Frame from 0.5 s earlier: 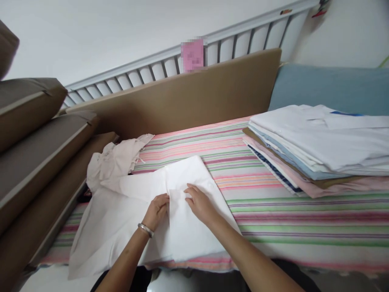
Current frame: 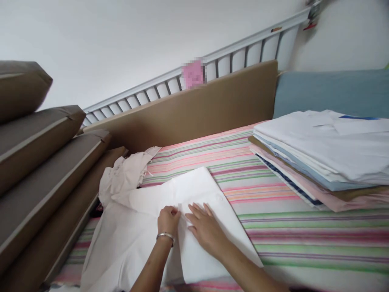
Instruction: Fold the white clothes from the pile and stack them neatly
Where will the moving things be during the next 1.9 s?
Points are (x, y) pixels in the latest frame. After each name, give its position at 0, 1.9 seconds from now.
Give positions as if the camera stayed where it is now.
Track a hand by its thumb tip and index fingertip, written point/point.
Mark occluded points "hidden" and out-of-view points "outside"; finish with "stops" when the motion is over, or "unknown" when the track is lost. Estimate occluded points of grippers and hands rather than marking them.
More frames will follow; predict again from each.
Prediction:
white collared shirt with black label: (173, 231) (159, 231)
left hand: (177, 211)/(177, 213) (79, 248)/(81, 257)
right hand: (190, 225)/(184, 215) (173, 255)/(172, 233)

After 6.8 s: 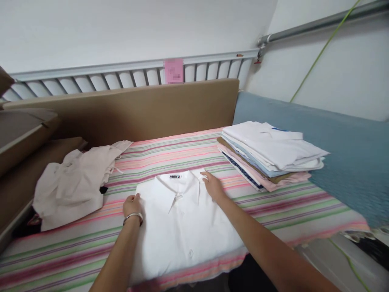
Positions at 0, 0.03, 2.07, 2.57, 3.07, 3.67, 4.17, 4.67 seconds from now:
white collared shirt with black label: (182, 221) (182, 221) (181, 222) (180, 223) (188, 222) (190, 218) (181, 214) (186, 219)
right hand: (204, 177)/(200, 171) (205, 177)/(201, 171) (220, 208)/(219, 210) (222, 212)/(224, 215) (225, 208)/(227, 210) (223, 194)/(225, 202) (223, 205)/(228, 212) (224, 204)/(227, 211)

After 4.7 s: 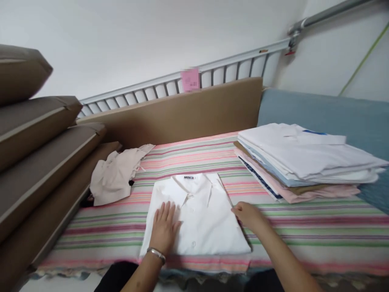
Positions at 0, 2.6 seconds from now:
white collared shirt with black label: (193, 215) (182, 221)
left hand: (178, 221)/(176, 206) (147, 210)/(148, 209)
right hand: (233, 208)/(235, 215) (231, 231)/(220, 218)

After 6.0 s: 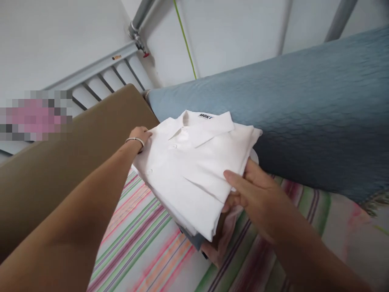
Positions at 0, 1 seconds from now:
left hand: (151, 134)/(149, 134) (187, 133)/(184, 120)
right hand: (224, 172)/(219, 155) (226, 184)/(218, 167)

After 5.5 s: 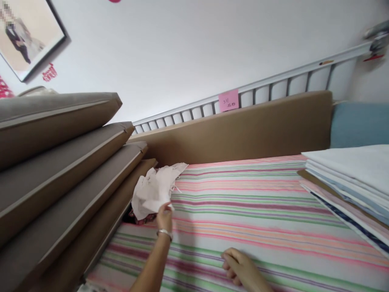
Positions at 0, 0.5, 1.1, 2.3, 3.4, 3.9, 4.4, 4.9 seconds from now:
white short-sleeved blouse: hidden (211, 251) (220, 275) (207, 284) (221, 290) outside outside (191, 208)
right hand: (221, 252)/(223, 260) (245, 287)/(240, 266) outside outside outside unknown

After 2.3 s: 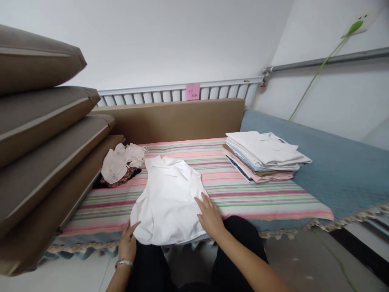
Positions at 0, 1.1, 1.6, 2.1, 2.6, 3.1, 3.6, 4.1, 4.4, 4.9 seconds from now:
white short-sleeved blouse: (170, 203) (178, 202) (181, 217) (183, 197) (171, 142) (172, 185) (173, 188) stops
left hand: (135, 231)/(139, 222) (170, 233)/(168, 231) (111, 218)/(124, 205) unknown
right hand: (203, 213)/(197, 198) (224, 197)/(220, 195) (258, 187)/(247, 183) (236, 132)/(233, 134) (238, 115)/(233, 118) (214, 195)/(214, 197) (213, 201)/(213, 202) (212, 201)/(212, 204) stops

